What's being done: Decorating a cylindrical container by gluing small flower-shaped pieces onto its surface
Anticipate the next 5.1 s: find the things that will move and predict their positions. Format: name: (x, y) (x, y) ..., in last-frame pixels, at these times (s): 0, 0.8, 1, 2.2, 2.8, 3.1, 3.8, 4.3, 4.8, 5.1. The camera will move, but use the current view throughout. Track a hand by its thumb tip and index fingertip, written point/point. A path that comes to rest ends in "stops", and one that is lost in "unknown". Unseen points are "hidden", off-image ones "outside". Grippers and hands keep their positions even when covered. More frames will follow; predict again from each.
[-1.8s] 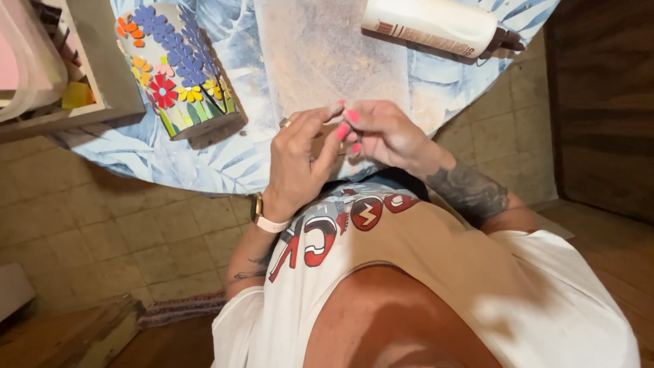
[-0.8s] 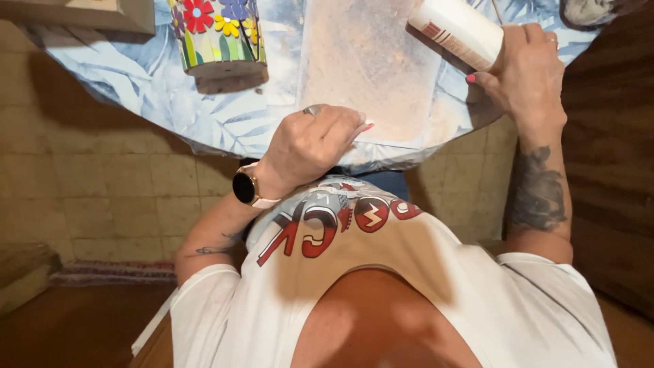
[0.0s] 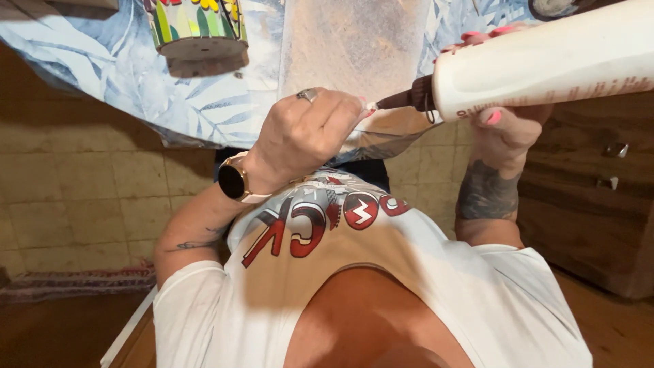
white glue bottle with brown nozzle: (542, 63) (545, 58) (546, 60) outside stops
small pale pink petal piece: (371, 105) (367, 112) (368, 113) (190, 27) outside outside outside stops
left hand: (363, 104)/(350, 112) (359, 102)/(344, 120) (364, 109)/(350, 114) (178, 25)/(192, 58) outside outside (214, 75)/outside (190, 89)/outside (196, 89)/outside (196, 89)/outside
right hand: (493, 103)/(513, 24) (482, 106)/(494, 36) (486, 106)/(496, 38) (204, 28)/(188, 12) outside outside outside outside outside outside

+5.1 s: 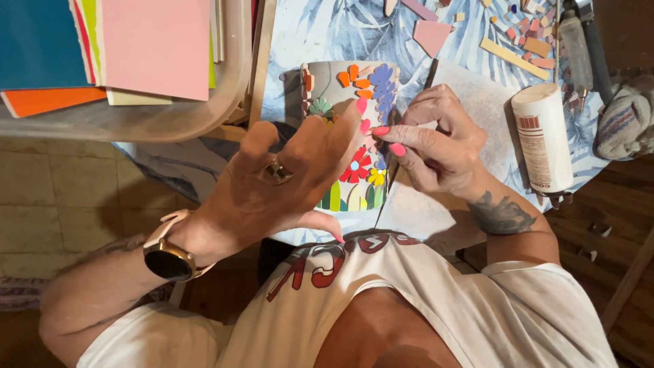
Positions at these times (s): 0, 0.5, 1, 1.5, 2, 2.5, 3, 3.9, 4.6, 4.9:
left hand: (337, 248)/(360, 108) (334, 244)/(355, 102) (338, 238)/(345, 104) (332, 245)/(348, 98) (357, 249)/(342, 120) (352, 263)/(335, 152) (355, 256)/(343, 143) (359, 255)/(347, 139) (358, 254)/(347, 140) (346, 258)/(338, 160)
right hand: (398, 142)/(381, 130) (397, 143)/(380, 129) (399, 143)/(381, 132) (400, 141)/(380, 131) (392, 138)/(392, 122) (376, 136)/(377, 126) (373, 138)/(377, 128) (392, 142)/(383, 132) (389, 145)/(376, 137) (434, 125)/(421, 120)

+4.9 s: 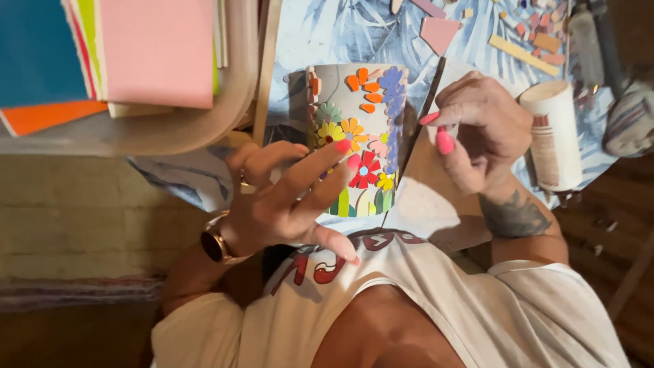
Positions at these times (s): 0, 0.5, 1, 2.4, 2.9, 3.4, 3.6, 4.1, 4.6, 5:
left hand: (356, 267)/(346, 167) (373, 249)/(369, 150) (374, 256)/(359, 153) (371, 258)/(364, 162) (373, 261)/(365, 160) (372, 261)/(364, 157) (370, 261)/(361, 164) (372, 259)/(356, 157) (371, 261)/(361, 156) (371, 261)/(361, 154)
right hand: (445, 128)/(430, 123) (417, 144)/(403, 133) (410, 146)/(396, 135) (400, 157)/(386, 147) (404, 160)/(385, 148) (401, 160)/(386, 147) (406, 163)/(386, 147) (402, 153)/(386, 139) (404, 156)/(383, 143) (393, 166)/(380, 145)

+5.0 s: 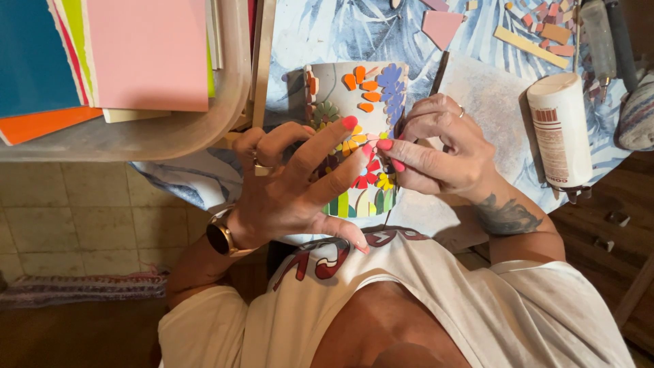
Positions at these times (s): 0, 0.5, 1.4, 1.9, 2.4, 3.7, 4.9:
left hand: (373, 261)/(362, 152) (373, 262)/(361, 152) (369, 258)/(356, 142) (363, 264)/(352, 154) (333, 260)/(296, 195) (303, 234)/(291, 224) (454, 257)/(456, 255)
right hand: (395, 163)/(382, 142) (404, 153)/(391, 134) (388, 155)/(383, 138) (447, 130)/(436, 122) (455, 199)/(454, 202) (491, 286)/(478, 285) (447, 213)/(438, 211)

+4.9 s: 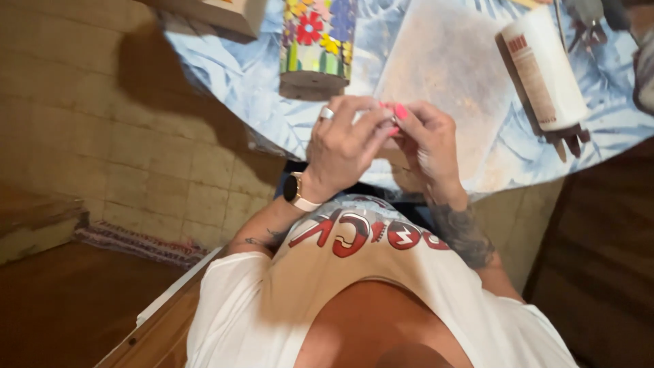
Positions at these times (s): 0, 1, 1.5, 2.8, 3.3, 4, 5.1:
white glue bottle with brown nozzle: (543, 72) (543, 72) (543, 72) (640, 122) (634, 117) (642, 107) (532, 82)
small pale pink petal piece: (392, 117) (404, 107) (410, 142) (425, 144) (431, 149) (438, 156) (354, 71)
left hand: (390, 127)/(387, 116) (399, 123)/(398, 107) (412, 155)/(412, 148) (426, 144)/(402, 148) (425, 138)/(406, 154) (433, 152)/(414, 160) (346, 75)/(350, 97)
right hand: (400, 109)/(396, 113) (405, 115)/(415, 98) (414, 151)/(413, 146) (605, 159)/(622, 81) (586, 152)/(615, 84) (532, 127)/(578, 99) (377, 67)/(370, 64)

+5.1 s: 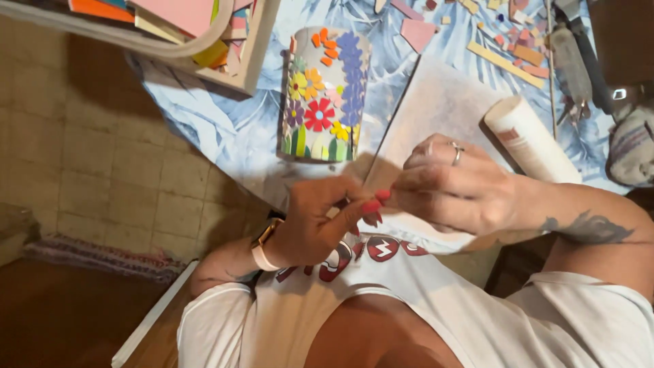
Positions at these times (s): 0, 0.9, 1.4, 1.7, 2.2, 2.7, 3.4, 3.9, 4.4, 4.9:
small pale pink petal piece: (380, 201) (347, 76) (342, 73) stops
left hand: (372, 205)/(372, 217) (304, 199)/(291, 144) (307, 183)/(298, 129) stops
right hand: (411, 217)/(397, 196) (360, 71)/(346, 62) (360, 69)/(340, 61) (366, 68)/(345, 68) (359, 65)/(340, 67) (354, 70)/(339, 64) (354, 66)/(340, 64) (349, 69)/(342, 61) (351, 75)/(342, 67) (350, 74)/(343, 66)

